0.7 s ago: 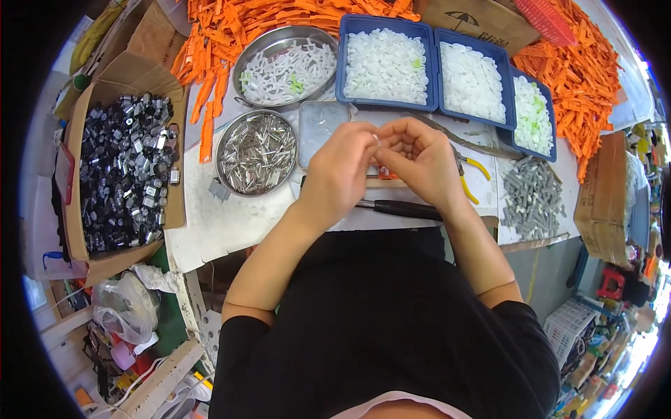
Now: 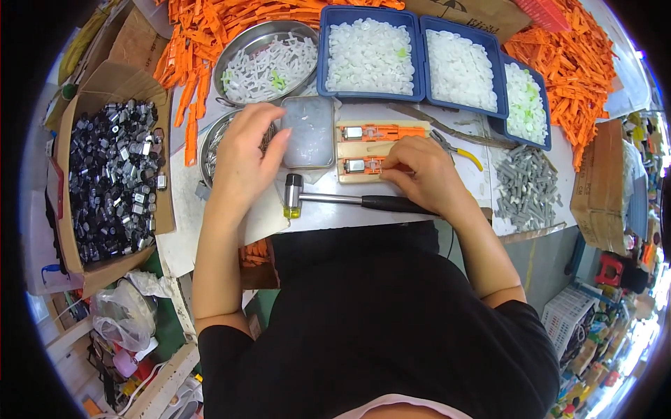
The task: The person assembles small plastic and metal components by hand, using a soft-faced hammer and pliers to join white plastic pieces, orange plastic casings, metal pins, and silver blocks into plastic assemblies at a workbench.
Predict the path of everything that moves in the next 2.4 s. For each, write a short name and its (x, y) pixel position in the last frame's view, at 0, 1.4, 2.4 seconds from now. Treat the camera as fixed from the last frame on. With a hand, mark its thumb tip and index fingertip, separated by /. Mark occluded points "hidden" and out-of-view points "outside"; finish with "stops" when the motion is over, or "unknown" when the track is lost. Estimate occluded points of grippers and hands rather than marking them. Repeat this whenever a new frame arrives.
small metal pin: hidden (381, 124) (388, 147)
left hand: (288, 133)/(284, 113) (373, 128)/(381, 123) (377, 138)/(380, 123)
right hand: (391, 172)/(397, 168) (396, 137)/(400, 126) (396, 144)/(401, 139)

